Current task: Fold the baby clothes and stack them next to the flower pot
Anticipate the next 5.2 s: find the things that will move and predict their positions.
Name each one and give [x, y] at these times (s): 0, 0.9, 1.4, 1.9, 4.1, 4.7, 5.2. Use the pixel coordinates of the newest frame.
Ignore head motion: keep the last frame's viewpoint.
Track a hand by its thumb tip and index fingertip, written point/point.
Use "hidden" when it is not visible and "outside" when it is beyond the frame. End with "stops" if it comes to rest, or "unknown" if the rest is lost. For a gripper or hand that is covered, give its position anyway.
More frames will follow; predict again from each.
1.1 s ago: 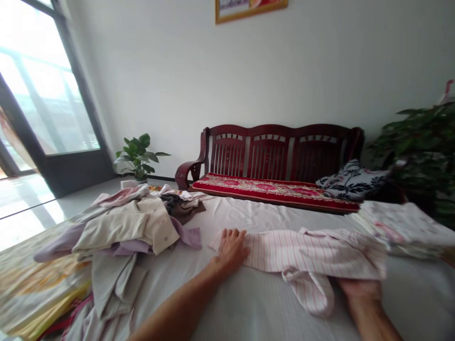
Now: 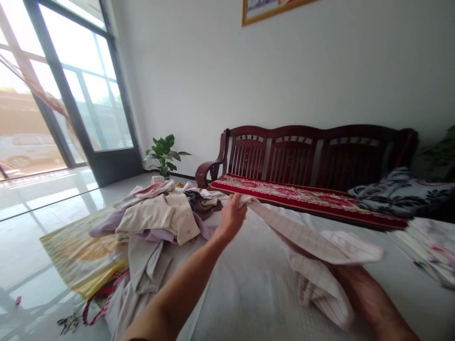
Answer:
pink striped baby garment: [313, 251] [232, 215] [209, 205] stops
cream baby shirt with purple collar: [159, 217] [159, 217] [159, 217] [159, 217] [263, 250] [328, 235] [305, 276]
right hand: [336, 253]/[323, 238] [298, 256]/[289, 249] [292, 262]/[285, 257] [292, 263]/[285, 256] [325, 259]/[324, 256] outside [372, 245]/[365, 239]

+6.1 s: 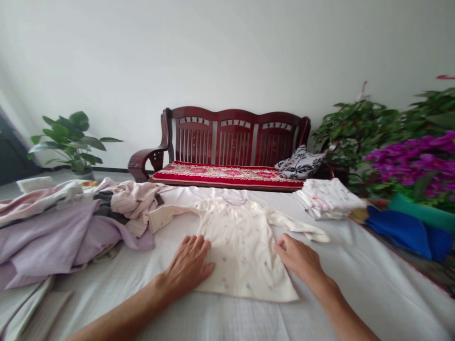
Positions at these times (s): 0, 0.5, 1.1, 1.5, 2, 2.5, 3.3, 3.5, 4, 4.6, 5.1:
left hand: [210, 262]/[209, 253] [210, 255]/[205, 253] [223, 285]/[230, 258] [230, 211]/[230, 202] [229, 212]/[225, 204] [229, 212]/[227, 205] [229, 213]/[229, 205] [229, 213]/[228, 205] [230, 214]/[229, 204] [230, 214]/[228, 204] [201, 209]/[208, 201]
right hand: [278, 244]/[280, 248] [283, 241]/[284, 248] [261, 249]/[262, 234] [236, 220]/[237, 210] [247, 211]/[251, 203] [240, 197]/[238, 198] [231, 200]/[234, 201] [233, 200]/[233, 201] [237, 193]/[238, 193] [241, 207]/[247, 198] [243, 214]/[247, 205]

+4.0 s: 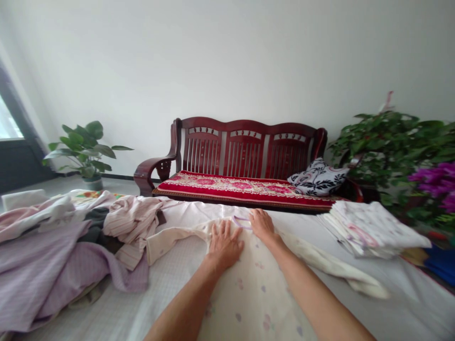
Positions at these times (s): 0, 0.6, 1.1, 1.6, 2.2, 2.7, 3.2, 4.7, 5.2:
cream baby shirt with purple collar: [252, 281] [252, 281] [252, 281] [250, 293] [247, 286] [246, 286] [247, 288] [247, 293] [255, 295]
left hand: [243, 242]/[241, 228] [243, 241]/[240, 227] [208, 234]/[217, 223] [159, 220]/[167, 220] [222, 234]/[223, 224] [176, 226]/[175, 226] [171, 218]/[172, 214] [194, 236]/[193, 235] [242, 257]/[238, 239]
right hand: [250, 214]/[250, 213] [256, 232]/[262, 220] [259, 242]/[262, 229] [260, 241]/[261, 230] [260, 242]/[261, 231] [261, 242]/[261, 230] [261, 241]/[261, 230] [261, 242]/[261, 231] [283, 248]/[273, 233]

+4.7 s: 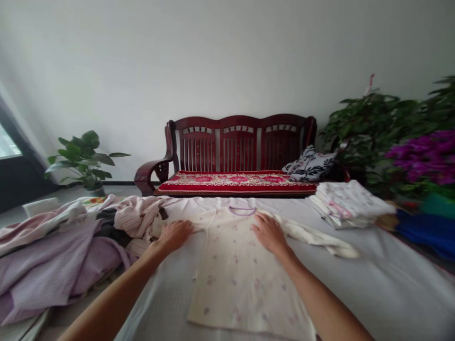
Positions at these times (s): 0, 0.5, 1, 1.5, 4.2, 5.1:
cream baby shirt with purple collar: [243, 267] [250, 268] [251, 266] [250, 266] [248, 259] [248, 259]
left hand: [194, 225]/[194, 225] [238, 239]/[234, 225] [236, 238]/[234, 225] [236, 238]/[235, 225] [194, 225]/[192, 215] [175, 225]/[175, 218]
right hand: [254, 225]/[254, 216] [273, 227]/[264, 217] [333, 246]/[332, 236] [362, 247]/[348, 235] [332, 249]/[326, 240] [333, 242]/[339, 236]

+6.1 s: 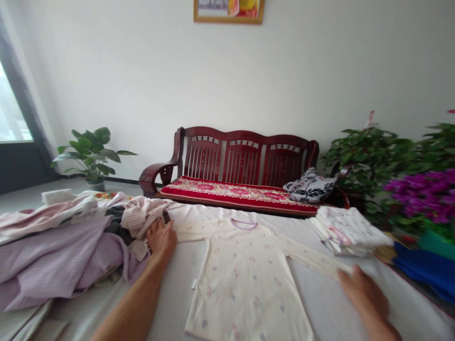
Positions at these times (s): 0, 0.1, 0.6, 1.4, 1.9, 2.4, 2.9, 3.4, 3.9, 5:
left hand: [169, 230]/[172, 221] [171, 230]/[174, 221] [176, 231]/[179, 226] [176, 232]/[179, 226] [176, 232]/[179, 225] [176, 232]/[180, 226] [176, 232]/[180, 226] [176, 231]/[181, 224] [232, 233]/[237, 231] [239, 222]/[237, 215]
right hand: [341, 265]/[350, 269] [343, 265]/[352, 268] [343, 267]/[349, 271] [323, 249]/[325, 246] [286, 255]/[286, 243] [288, 258]/[289, 242] [287, 254]/[286, 246] [301, 259]/[297, 255] [307, 256]/[305, 246] [289, 253]/[286, 238]

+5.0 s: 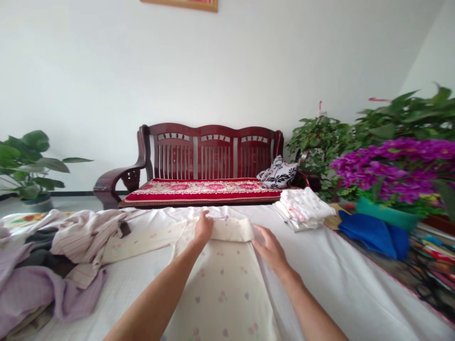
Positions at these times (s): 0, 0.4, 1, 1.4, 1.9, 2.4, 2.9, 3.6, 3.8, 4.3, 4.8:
left hand: [208, 219]/[207, 212] [197, 221]/[199, 214] [194, 223]/[197, 217] [218, 231]/[223, 227] [223, 240]/[221, 227] [221, 243]/[216, 228] [219, 252]/[224, 243] [226, 240]/[220, 226] [212, 240]/[207, 226] [160, 239]/[161, 231] [121, 246]/[126, 235]
right hand: [255, 240]/[253, 226] [249, 247]/[244, 231] [251, 244]/[241, 239] [253, 246]/[241, 241] [247, 232]/[244, 223] [236, 235]/[237, 223] stops

